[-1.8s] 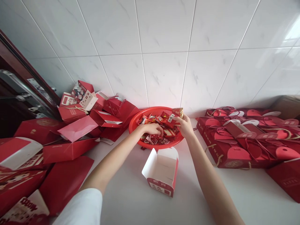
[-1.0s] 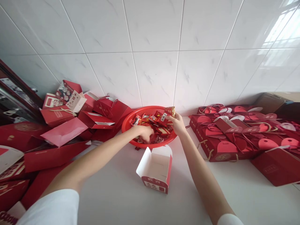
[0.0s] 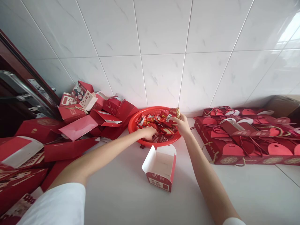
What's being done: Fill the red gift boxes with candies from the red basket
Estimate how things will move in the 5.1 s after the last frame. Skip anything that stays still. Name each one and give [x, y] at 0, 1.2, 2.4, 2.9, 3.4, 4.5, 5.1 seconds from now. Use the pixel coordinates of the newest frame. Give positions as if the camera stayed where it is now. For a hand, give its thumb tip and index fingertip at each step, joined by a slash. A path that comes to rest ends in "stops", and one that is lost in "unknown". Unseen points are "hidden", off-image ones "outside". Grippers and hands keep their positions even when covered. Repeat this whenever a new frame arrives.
small red wrapped candy: hidden hidden hidden hidden hidden [146, 124] [161, 160]
left hand: [152, 140]/[156, 139] [157, 117]/[159, 114] [144, 137]/[145, 136] [144, 132]/[145, 132] unknown

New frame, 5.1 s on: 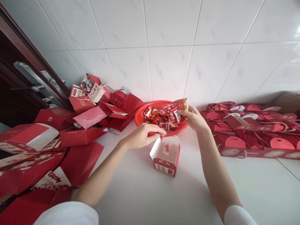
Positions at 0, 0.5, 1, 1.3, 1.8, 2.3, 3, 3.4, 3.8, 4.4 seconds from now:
red gift box with white label: [166, 156] [166, 158] [166, 156] [165, 156] [164, 156] [165, 157] [170, 158] [175, 160] [175, 161] [174, 164]
bunch of sweets with red and gold packet: [179, 108] [169, 133] [166, 129] [162, 131] [164, 156] [163, 158] [169, 161] [169, 161] hidden hidden
left hand: [161, 134]/[165, 135] [156, 161]/[160, 150] [155, 163]/[162, 143] [154, 162]/[162, 143] [153, 162]/[161, 148] [154, 163]/[163, 144] [160, 167]/[166, 149] [169, 171]/[176, 152] [171, 175]/[177, 156] [168, 163]/[163, 155]
right hand: [177, 111]/[176, 108] [169, 147]/[164, 139] [163, 138]/[161, 133] [164, 132]/[167, 132] [167, 148]/[159, 146] [164, 158]/[168, 163] [186, 155]/[182, 148] [178, 153]/[181, 134] [178, 154]/[183, 135] [182, 154]/[181, 159]

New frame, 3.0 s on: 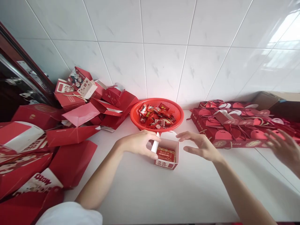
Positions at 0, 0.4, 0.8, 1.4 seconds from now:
red gift box with white label: [166, 152] [171, 153] [172, 154] [170, 157]
left hand: [158, 160]/[162, 143] [167, 163]/[172, 146] [169, 166]/[173, 149] [165, 156]/[160, 150]
right hand: [182, 147]/[178, 141] [174, 147]/[176, 129] [174, 148]/[178, 130] [178, 147]/[177, 152]

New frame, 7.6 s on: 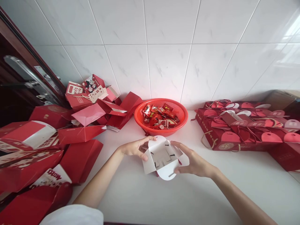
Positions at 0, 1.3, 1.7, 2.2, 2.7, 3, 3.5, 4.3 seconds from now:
red gift box with cord handles: [163, 158] [158, 150] stops
bunch of red and silver wrapped candies: hidden hidden hidden [164, 112] [165, 110] [166, 112] [175, 108] [171, 112]
left hand: [147, 161]/[156, 141] [165, 130]/[169, 123] [159, 124]/[164, 121] [164, 110]/[167, 102] [162, 110]/[164, 98] [163, 110]/[165, 99] [161, 106]/[164, 104] [167, 113]/[169, 105]
right hand: [174, 171]/[169, 142] [170, 108]/[170, 109] [170, 109]/[169, 109] [165, 113]/[166, 108] [167, 112]/[168, 109] [165, 111]/[168, 112] [173, 106]/[175, 106] [169, 107]/[172, 109]

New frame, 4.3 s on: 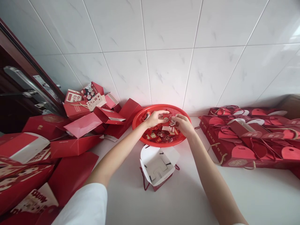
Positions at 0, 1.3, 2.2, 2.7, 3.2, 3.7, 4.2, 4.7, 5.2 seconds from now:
bunch of red and silver wrapped candies: [172, 121] [183, 116] [182, 116] [181, 116] stops
left hand: [168, 122]/[171, 113] [154, 120]/[155, 121] [161, 120]/[159, 120] [161, 132]/[159, 129] [160, 121]/[162, 118] [162, 113]/[160, 109] [163, 117]/[163, 116] unknown
right hand: [170, 117]/[173, 118] [182, 111]/[184, 113] [182, 113]/[184, 113] [180, 113]/[181, 113] [179, 114]/[181, 114] [178, 113]/[179, 112] stops

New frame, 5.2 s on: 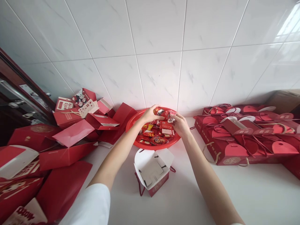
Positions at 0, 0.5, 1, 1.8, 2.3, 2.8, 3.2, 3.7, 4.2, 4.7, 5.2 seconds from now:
red gift box with cord handles: [153, 171] [153, 171] [153, 171] [153, 173] [152, 174] [153, 173] [156, 177] [159, 179] [163, 175] [164, 175] [164, 171]
bunch of red and silver wrapped candies: [171, 117] [166, 117] [164, 123] [151, 158] [147, 169] [150, 181] [150, 181] [150, 181] hidden hidden hidden
red and yellow wrapped candy: [159, 112] [155, 115] [150, 125] hidden hidden hidden hidden hidden hidden hidden hidden
left hand: [164, 118]/[161, 106] [160, 116]/[161, 108] [155, 132]/[153, 113] [136, 174]/[144, 158] [135, 175]/[146, 157] [136, 175]/[145, 157] [139, 184]/[148, 163] [142, 186]/[155, 163] [153, 170]/[162, 144] [157, 168]/[160, 166] [160, 170]/[160, 161]
right hand: [169, 114]/[170, 114] [166, 114]/[166, 113] [163, 119]/[161, 118] [152, 161]/[150, 165] [150, 165]/[151, 169] [154, 153]/[149, 151] [170, 170]/[170, 159] [174, 186]/[167, 170] [170, 187]/[167, 174] [169, 173]/[169, 161] [174, 157]/[172, 164]

